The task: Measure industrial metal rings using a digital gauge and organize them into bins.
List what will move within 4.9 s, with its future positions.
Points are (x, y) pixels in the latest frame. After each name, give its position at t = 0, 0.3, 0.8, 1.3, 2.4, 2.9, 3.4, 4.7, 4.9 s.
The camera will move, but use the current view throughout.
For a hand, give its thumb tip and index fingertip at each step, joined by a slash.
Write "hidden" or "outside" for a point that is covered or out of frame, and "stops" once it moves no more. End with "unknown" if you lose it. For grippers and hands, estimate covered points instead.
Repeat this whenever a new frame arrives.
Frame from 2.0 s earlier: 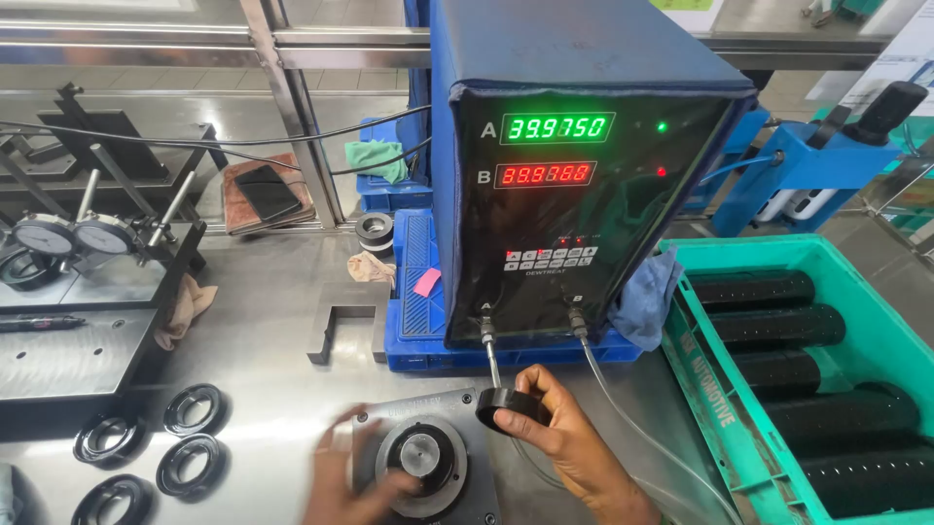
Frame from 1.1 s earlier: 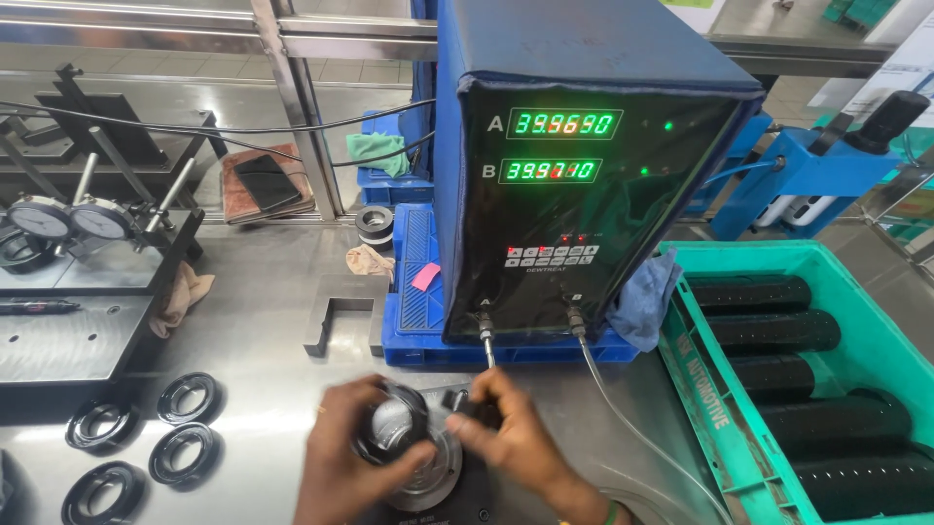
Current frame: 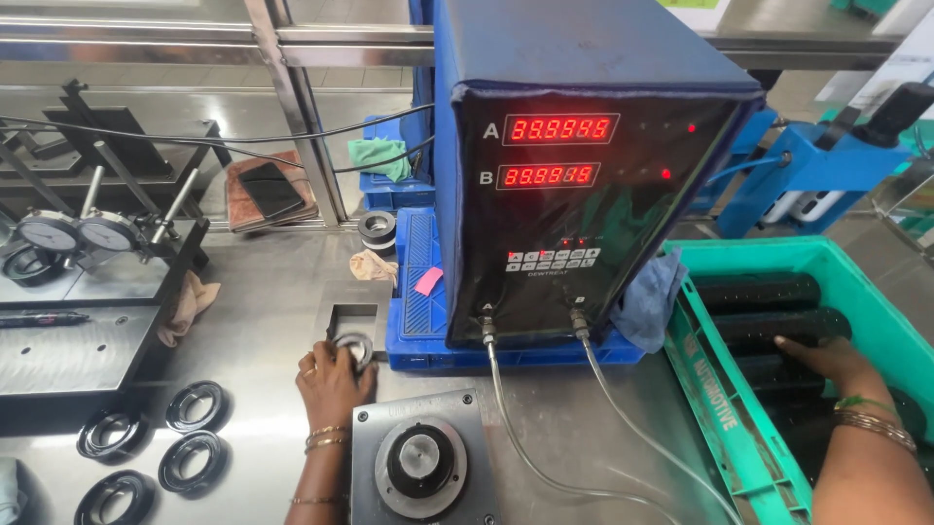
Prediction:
black metal ring: (352, 350) (301, 416) (207, 452) stops
black metal ring: (419, 456) (419, 456) (423, 450) (422, 455) (358, 373) (357, 336) (272, 433) (229, 442) (229, 442)
black metal ring: hidden hidden hidden (851, 309) (418, 452) (420, 455) (423, 461) (395, 427) (321, 385)
black metal ring: hidden hidden hidden hidden hidden hidden (490, 408) (489, 401) (430, 444)
left hand: (372, 367)/(354, 359) (334, 429)/(301, 434) (429, 473)/(398, 418) (455, 515)/(422, 414) (387, 390)/(367, 375) (375, 360)/(360, 351) (299, 443)/(263, 448) (430, 447)/(383, 438) (348, 388)/(316, 406)
right hand: (775, 347)/(827, 348) (770, 352)/(803, 366) (767, 349)/(786, 355) (869, 291)/(895, 280) (417, 507)/(398, 505) (425, 500)/(413, 507) (482, 418)/(502, 400) (478, 416)/(500, 408) (411, 482)/(439, 460)

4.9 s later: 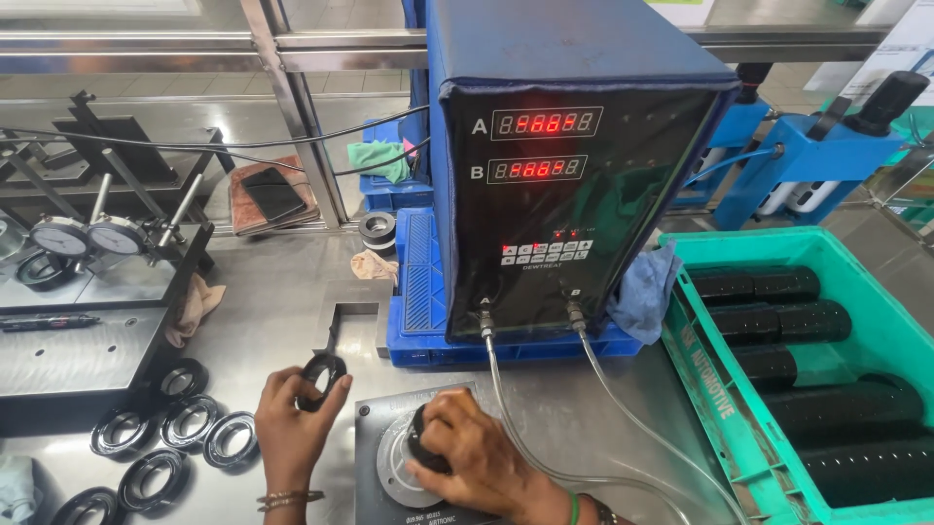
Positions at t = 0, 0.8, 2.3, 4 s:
black metal ring: (321, 379) (350, 353) (186, 477) hidden
black metal ring: (430, 437) (418, 449) (419, 448) (354, 332)
black metal ring: hidden hidden (816, 310) (438, 405)
left hand: (348, 383)/(317, 401) (364, 373)/(354, 361) (421, 509)/(398, 412) (365, 350)/(358, 335)
right hand: (411, 469)/(438, 448) (765, 237)/(769, 236) (820, 285)/(838, 285) (441, 413)/(443, 401)

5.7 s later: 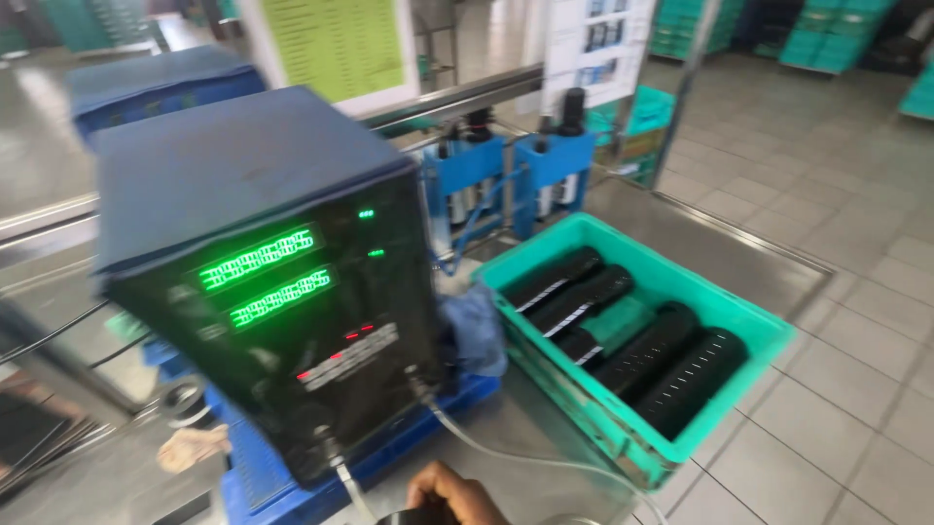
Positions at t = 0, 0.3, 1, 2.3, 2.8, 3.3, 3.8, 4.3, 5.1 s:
black metal ring: (413, 518) (417, 516) (428, 511) outside outside outside outside outside outside
black metal ring: hidden hidden hidden hidden hidden hidden (575, 302) outside outside
right hand: (413, 511)/(419, 507) (411, 495)/(418, 492) outside/(432, 501) outside (572, 322)/(588, 313) (565, 348)/(586, 347) (580, 297)/(582, 277) outside outside

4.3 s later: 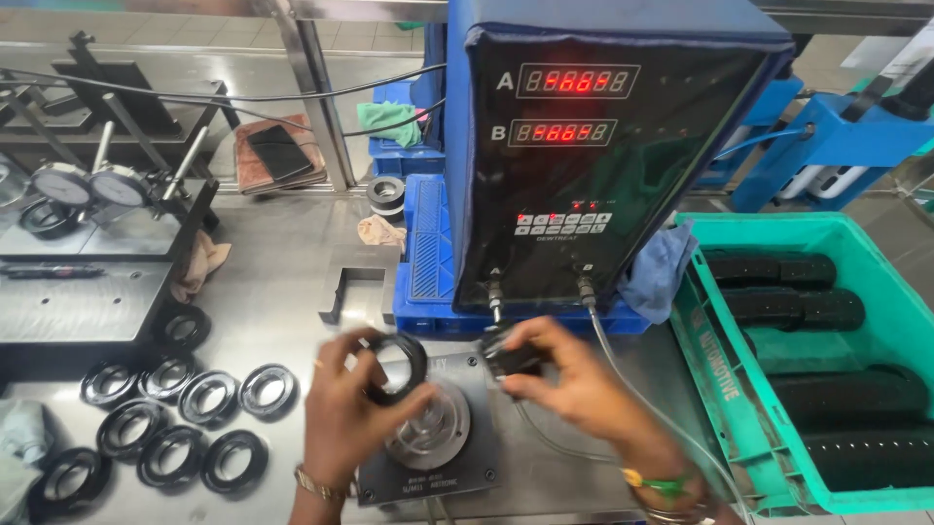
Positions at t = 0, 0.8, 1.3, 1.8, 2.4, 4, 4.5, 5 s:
black metal ring: (391, 367) (354, 336) (359, 326) (325, 371) (274, 437) stops
black metal ring: (508, 354) (419, 415) (419, 415) (419, 415) (423, 411) (352, 289) hidden hidden
black metal ring: hidden (466, 387) (523, 357) (535, 345) (537, 353) hidden hidden (411, 412)
left hand: (431, 389)/(379, 391) (370, 356)/(355, 347) (368, 347)/(352, 333) (318, 419)/(302, 409) (442, 472)/(414, 380) (363, 315)/(352, 295) unknown
right hand: (504, 386)/(511, 350) (446, 423)/(447, 386) (506, 381)/(512, 349) (500, 365)/(508, 337) (509, 363)/(522, 345) outside (765, 293)/(758, 294) (719, 319)/(716, 318)

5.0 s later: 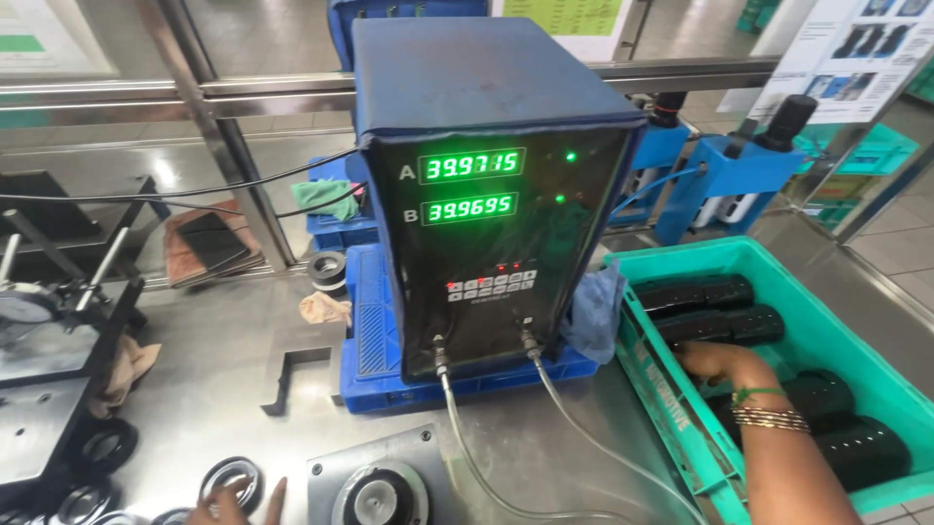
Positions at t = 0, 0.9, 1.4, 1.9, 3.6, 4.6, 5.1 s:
black metal ring: (376, 500) (386, 499) (294, 429) (287, 397) (104, 518) hidden hidden
black metal ring: hidden hidden hidden hidden (349, 524) (277, 428) (284, 416)
right hand: (666, 353)/(664, 351) (675, 358)/(676, 360) (637, 322)/(635, 326) (517, 420)/(515, 400) (688, 345)/(676, 315) (654, 374)/(653, 354) (676, 361)/(673, 340)

